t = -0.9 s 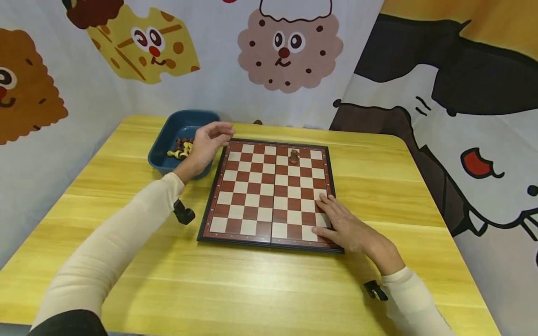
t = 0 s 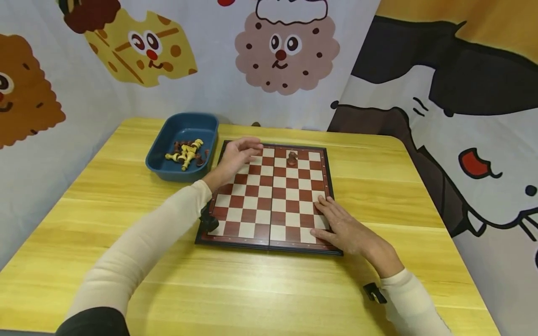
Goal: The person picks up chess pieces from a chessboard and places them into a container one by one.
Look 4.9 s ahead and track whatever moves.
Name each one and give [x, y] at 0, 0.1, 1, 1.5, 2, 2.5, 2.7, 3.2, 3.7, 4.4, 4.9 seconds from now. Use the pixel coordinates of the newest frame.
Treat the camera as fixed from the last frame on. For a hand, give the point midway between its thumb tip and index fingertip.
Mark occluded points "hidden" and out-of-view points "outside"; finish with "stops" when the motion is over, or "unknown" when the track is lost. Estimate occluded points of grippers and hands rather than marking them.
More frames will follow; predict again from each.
dark brown chess piece: [292, 159] [292, 159] [292, 159] [292, 158] [293, 158] [293, 160] [293, 160] [282, 152] [270, 150] [252, 145] [239, 141]
left hand: [261, 144] [264, 145] [288, 149] [296, 157] [297, 157] [297, 155] [296, 154] [283, 148] [272, 145] [253, 141] [240, 136]

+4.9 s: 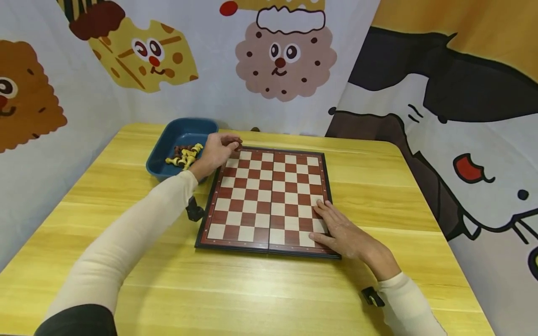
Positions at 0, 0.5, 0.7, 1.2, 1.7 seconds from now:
dark brown chess piece: [239, 146] [223, 142] [218, 141] [203, 139] hidden
left hand: [240, 140] [223, 136] [218, 134] [202, 132] [193, 128]

